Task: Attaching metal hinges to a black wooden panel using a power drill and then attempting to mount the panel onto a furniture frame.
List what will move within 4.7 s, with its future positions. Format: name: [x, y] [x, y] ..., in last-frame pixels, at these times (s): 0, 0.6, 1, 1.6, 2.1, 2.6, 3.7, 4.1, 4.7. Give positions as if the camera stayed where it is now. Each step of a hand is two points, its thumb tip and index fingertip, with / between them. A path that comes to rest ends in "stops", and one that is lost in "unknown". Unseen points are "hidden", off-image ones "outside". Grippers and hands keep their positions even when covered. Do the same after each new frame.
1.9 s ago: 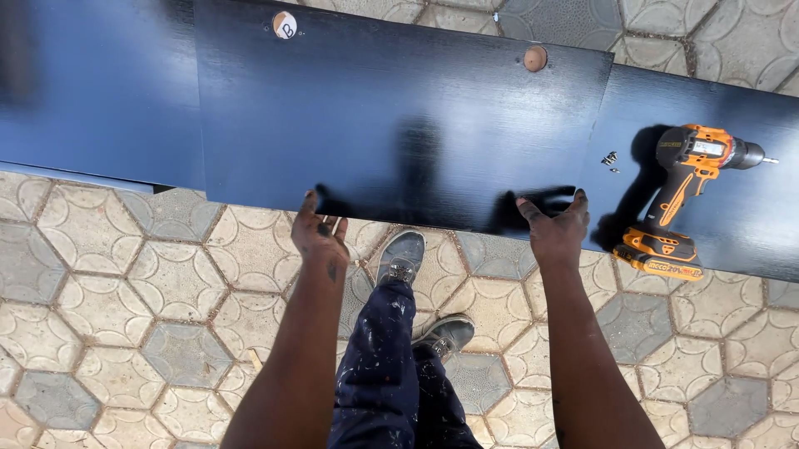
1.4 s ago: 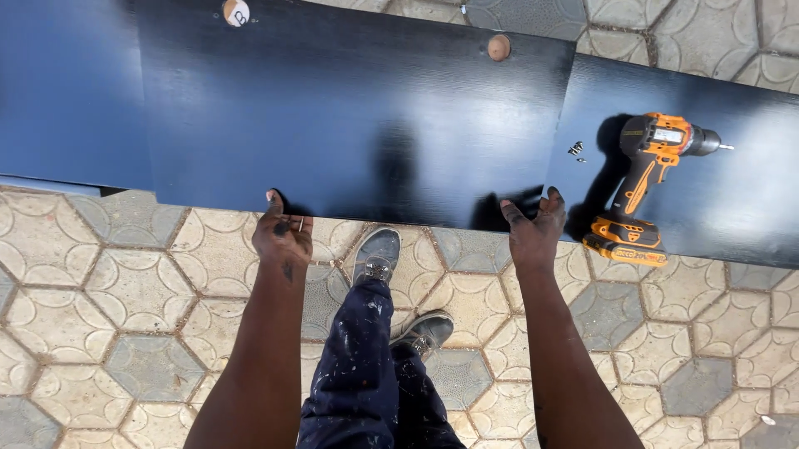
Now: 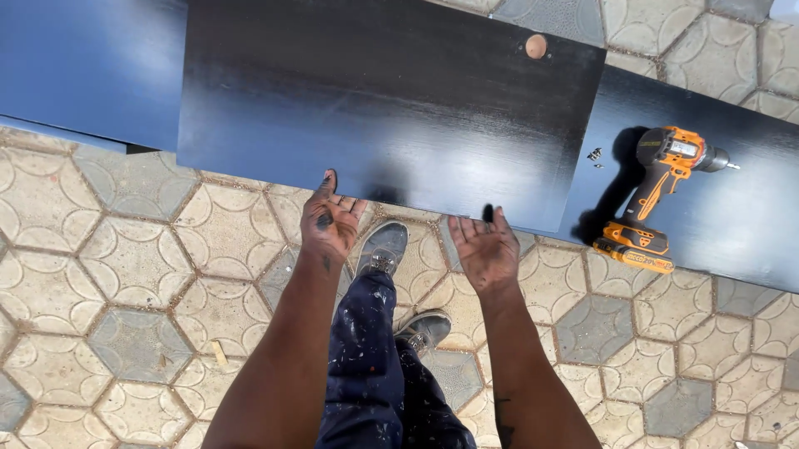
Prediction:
black wooden door panel with two round holes: [385, 100] [365, 208] [380, 428] [295, 356] [250, 292] [255, 259] [246, 231] [260, 229] [308, 250]
metal cabinet hinge: hidden hidden [264, 164] [264, 164] [264, 164] [264, 164] [233, 159] [239, 159] [249, 167]
left hand: [332, 187]/[340, 183] [329, 331]/[330, 296] outside [250, 419]/[247, 399] [238, 337]/[234, 328] [259, 297]/[258, 285] [250, 268]/[255, 253] [268, 272]/[270, 266] [311, 285]/[309, 281]
right hand: [495, 210]/[488, 209] [503, 316]/[504, 304] outside [389, 438]/[393, 410] [335, 362]/[313, 387] [260, 227]/[262, 238] [266, 171]/[260, 171] [278, 162]/[277, 163] [402, 213]/[407, 207]

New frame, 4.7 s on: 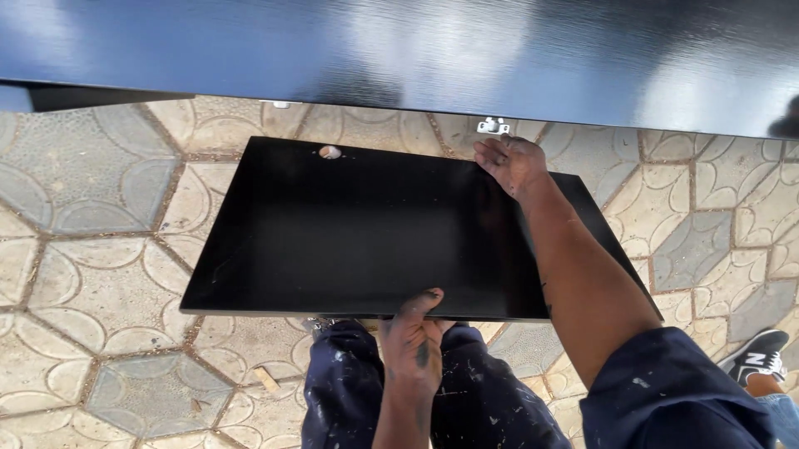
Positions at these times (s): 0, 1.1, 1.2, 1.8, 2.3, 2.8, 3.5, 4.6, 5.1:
black wooden door panel with two round holes: [415, 234] [414, 216] [409, 212] [406, 201] [409, 178] [411, 162] [425, 142] [413, 123] [425, 120]
metal cabinet hinge: [493, 126] [525, 126] [525, 126] [525, 126] hidden hidden hidden hidden hidden
left hand: [438, 292]/[431, 285] [412, 283]/[390, 260] [404, 277]/[380, 256] [415, 247]/[402, 238] [422, 240]/[405, 240] [411, 186]/[393, 195] [414, 154]/[398, 163] [416, 114]/[411, 129] [426, 106]/[402, 126]
right hand: [505, 149]/[502, 140] [527, 152]/[530, 137] [549, 179]/[563, 164] [570, 254]/[570, 255] [560, 213]/[558, 211] [571, 183]/[570, 183] [581, 152]/[578, 152] [592, 126]/[584, 129] [609, 135]/[596, 127]

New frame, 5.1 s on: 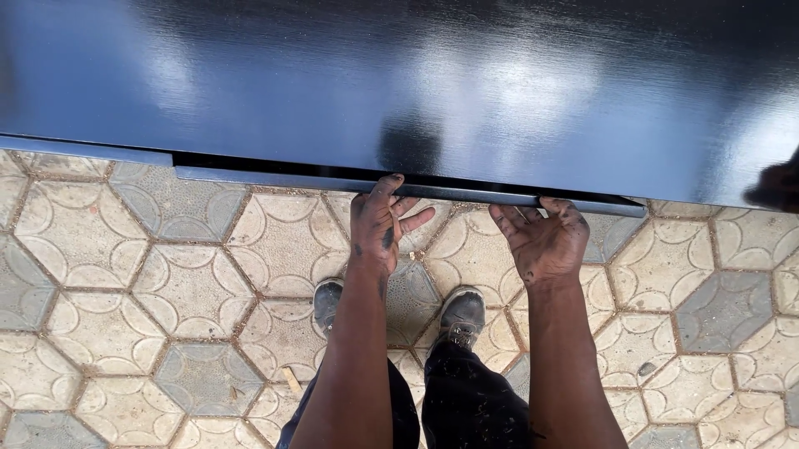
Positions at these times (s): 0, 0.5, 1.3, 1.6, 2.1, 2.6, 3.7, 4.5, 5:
black wooden door panel with two round holes: [409, 185] [412, 182] [418, 175] [413, 163] [432, 168] [433, 163] [405, 169] [382, 154] [399, 161]
left hand: [403, 178]/[395, 187] [399, 193]/[402, 179] [266, 177]/[310, 174] [271, 182]/[309, 169] [278, 179]/[319, 169] [281, 170]/[316, 167] [270, 186]/[315, 172] [342, 189]/[379, 176] [364, 193]/[393, 179]
right hand: [545, 202]/[541, 194] [540, 221]/[535, 201] [513, 197]/[484, 185] [513, 183]/[489, 174] [511, 187]/[485, 179] [498, 163]/[489, 164] [312, 206]/[322, 199] [412, 257]/[423, 245] [468, 219]/[484, 228]

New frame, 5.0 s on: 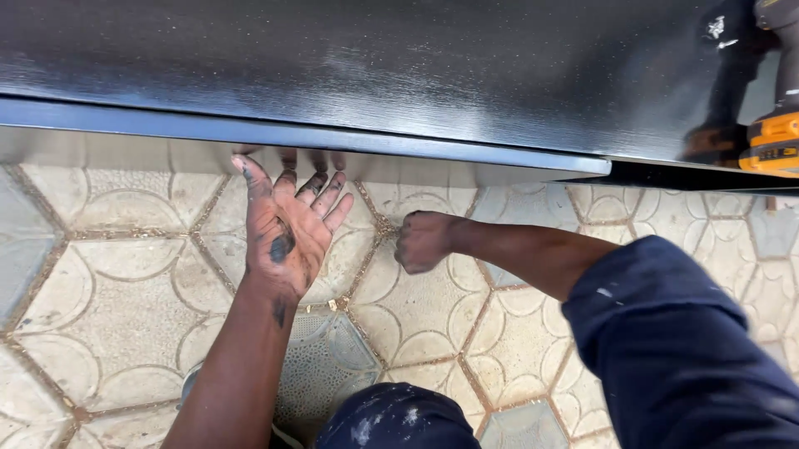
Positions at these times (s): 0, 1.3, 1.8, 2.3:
black wooden door panel with two round holes: [300, 152] [298, 202] [309, 219] [312, 216]
left hand: [236, 158]/[293, 170] [245, 191]/[234, 181] [241, 232]/[236, 220] unknown
right hand: [399, 239]/[421, 245] [452, 229]/[454, 214] [416, 257]/[400, 219] [410, 269]/[396, 225]

